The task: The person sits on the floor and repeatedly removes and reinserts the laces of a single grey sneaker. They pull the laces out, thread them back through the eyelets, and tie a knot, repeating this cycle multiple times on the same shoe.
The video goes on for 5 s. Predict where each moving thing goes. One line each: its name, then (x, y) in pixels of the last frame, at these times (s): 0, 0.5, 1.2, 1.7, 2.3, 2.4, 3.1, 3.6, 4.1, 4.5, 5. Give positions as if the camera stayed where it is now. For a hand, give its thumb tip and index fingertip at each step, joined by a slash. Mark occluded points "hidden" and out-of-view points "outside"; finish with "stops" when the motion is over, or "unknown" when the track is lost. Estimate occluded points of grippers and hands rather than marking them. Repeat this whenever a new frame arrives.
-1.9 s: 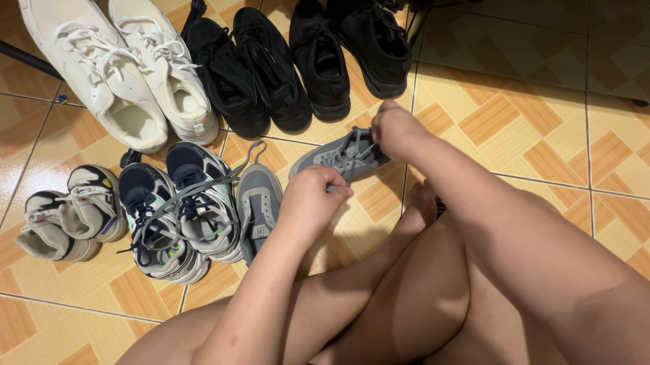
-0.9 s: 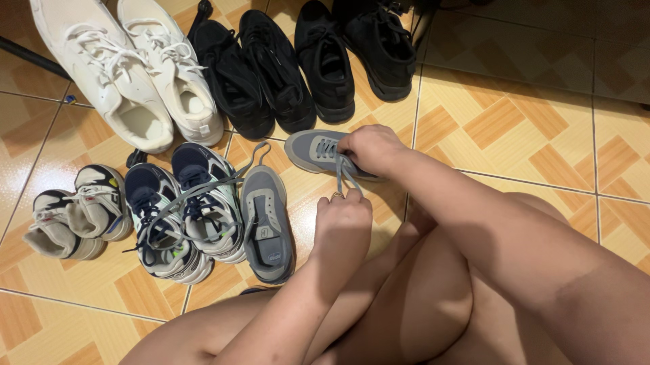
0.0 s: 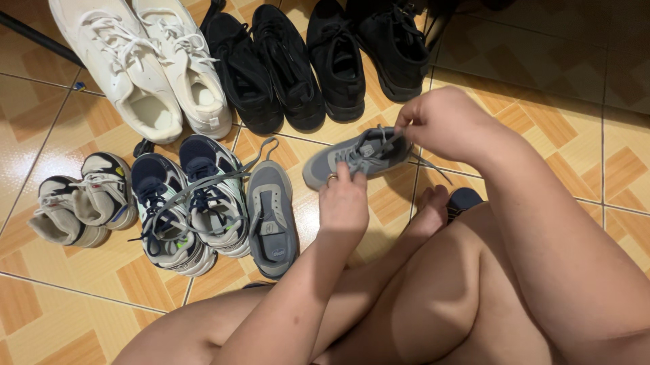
grey sneaker: (357, 157) (361, 158) (362, 159) (361, 162) (363, 167) (363, 168) (365, 174) (366, 175) (359, 177) stops
grey shoelace: (368, 149) (385, 137) (409, 132) (416, 136) (369, 156) (369, 157) (366, 147) (351, 130) (350, 144) (370, 125) (384, 133)
left hand: (354, 196)/(356, 181) (352, 195)/(356, 184) (349, 197)/(354, 182) (346, 197)/(352, 182) (342, 187)/(346, 176) (341, 186)/(346, 177) (370, 179)/(365, 170) (373, 171)/(373, 169) (346, 78)/(354, 81) (359, 29)/(357, 13) (356, 166)/(355, 166)
right hand: (411, 132)/(399, 129) (435, 60)/(426, 54) (517, 49)/(507, 42) (532, 77)/(517, 72) (386, 154)/(388, 143) (386, 152)/(386, 143) (367, 70)/(359, 66) (367, 91)/(357, 68) (366, 168)/(356, 160) (360, 141)/(357, 144) (442, 41)/(429, 56)

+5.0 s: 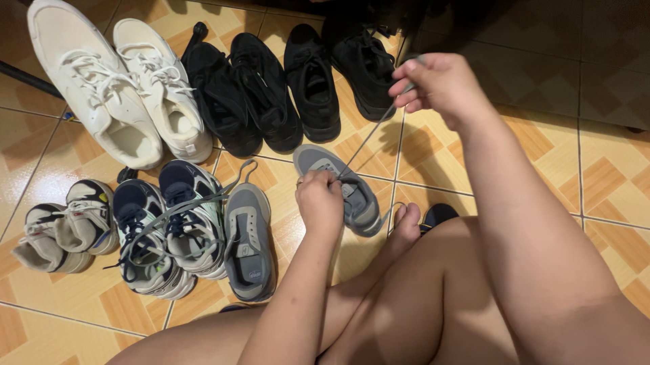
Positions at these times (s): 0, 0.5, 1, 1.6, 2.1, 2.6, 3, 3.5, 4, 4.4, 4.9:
grey shoelace: (361, 150) (396, 130) (379, 126) (354, 160) (340, 165) (338, 166) (340, 167) (344, 177) (345, 179) (347, 179) (362, 207)
left hand: (337, 182)/(335, 182) (336, 182)/(336, 181) (336, 177)/(334, 175) (336, 174)/(337, 167) (330, 170)/(328, 168) (332, 172)/(329, 169) (333, 173)/(330, 170) (337, 183)/(336, 182) (359, 201)/(351, 195) (355, 196)/(353, 198) (384, 342)/(384, 336)
right hand: (410, 63)/(399, 77) (500, 28)/(492, 33) (467, 41)/(465, 26) (403, 135)/(402, 132) (352, 164)/(353, 165) (350, 169)/(350, 161) (350, 170)/(352, 161) (358, 181)/(359, 169) (360, 187)/(358, 169) (361, 184)/(363, 164) (363, 178)/(364, 163)

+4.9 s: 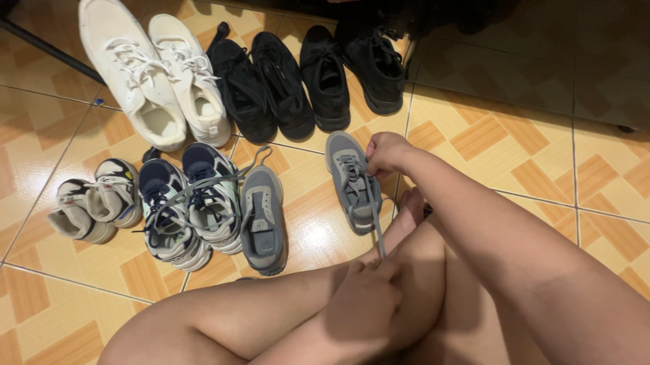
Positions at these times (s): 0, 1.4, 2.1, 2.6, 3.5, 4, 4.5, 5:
grey sneaker: (353, 182) (341, 188) (335, 186) (336, 186) (335, 185) (336, 189) (338, 188) (341, 191)
grey shoelace: (368, 195) (342, 191) (343, 187) (341, 187) (339, 179) (342, 184) stops
left hand: (384, 318)/(384, 314) (343, 211)/(343, 208) (342, 199)/(342, 195) (340, 199)/(343, 201) (337, 191)/(341, 195) (335, 194)/(337, 199) (336, 199)/(335, 191) (328, 191)/(327, 178)
right hand: (369, 172)/(370, 158) (352, 186)/(354, 191) (347, 188)/(347, 191) (349, 187)/(351, 192) (344, 187)/(354, 188) (346, 196)/(349, 192) (347, 200)/(352, 190) (349, 192)/(351, 187)

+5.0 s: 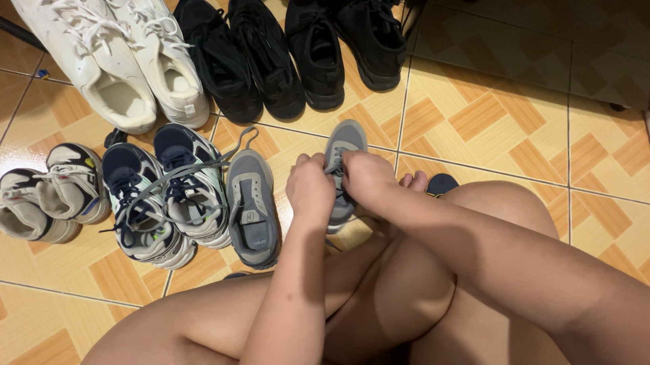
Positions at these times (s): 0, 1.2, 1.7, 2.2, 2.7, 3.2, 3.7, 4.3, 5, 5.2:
left hand: (325, 176)/(324, 161) (323, 175)/(313, 159) (312, 176)/(306, 163) (325, 172)/(317, 170) (321, 158)/(314, 169) (319, 156)/(316, 164) (321, 153)/(321, 158) (326, 150)/(329, 154) (334, 165)/(338, 166) (330, 154)/(340, 153)
right hand: (348, 176)/(350, 170) (346, 172)/(360, 172) (352, 196)/(340, 182) (334, 166)/(340, 158) (330, 185)/(338, 184) (341, 143)/(340, 152) (380, 155)/(377, 132) (345, 163)/(344, 163) (350, 170)/(352, 166) (348, 158)/(346, 151)

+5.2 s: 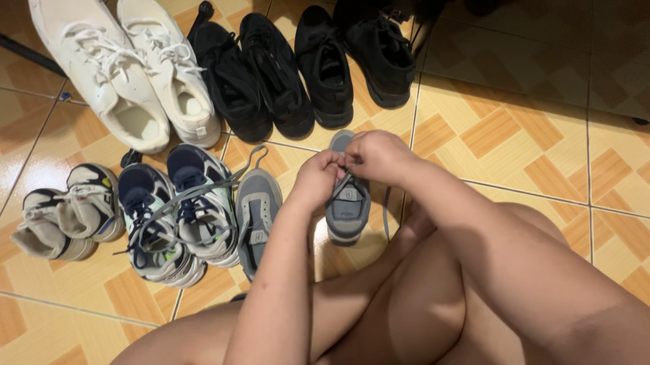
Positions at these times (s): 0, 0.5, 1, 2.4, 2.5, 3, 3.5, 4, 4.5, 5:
left hand: (336, 167)/(346, 165) (341, 170)/(344, 159) (337, 164)/(342, 172) (348, 178)/(341, 167) (357, 173)/(345, 159) (349, 177)/(340, 164) (335, 169)/(327, 171) (336, 154)/(331, 160) (301, 141)/(298, 137) (341, 162)/(338, 152)
right hand: (353, 171)/(351, 164) (348, 167)/(353, 156) (346, 174)/(344, 167) (346, 152)/(352, 157) (348, 143)/(350, 153) (349, 158)/(349, 165) (347, 156)/(345, 164) (340, 176)/(331, 169) (344, 148)/(339, 164) (343, 146)/(344, 161)

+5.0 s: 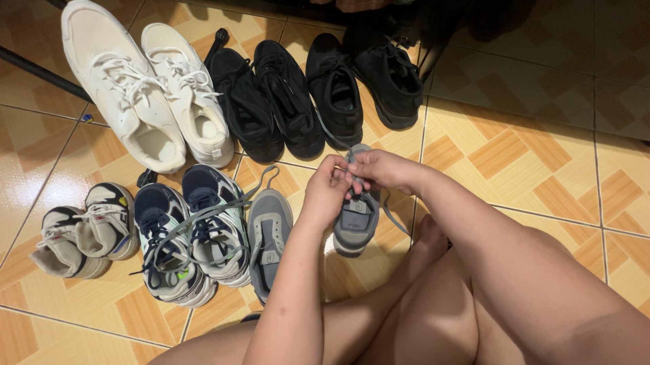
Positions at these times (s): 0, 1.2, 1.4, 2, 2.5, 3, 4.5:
grey shoelace: (354, 181) (357, 187) (356, 191) (354, 194) (355, 194) (360, 205) (348, 205)
left hand: (347, 181)/(345, 171) (347, 183)/(343, 181) (346, 185)/(345, 185) (331, 193)/(325, 185) (339, 199)/(334, 188) (360, 207)/(360, 213) (342, 212)/(335, 223)
right hand: (349, 166)/(351, 179) (361, 190)/(352, 183) (362, 195)/(358, 188) (375, 202)/(380, 195) (358, 195)/(370, 187) (361, 192)/(357, 200) (353, 215)/(364, 211)

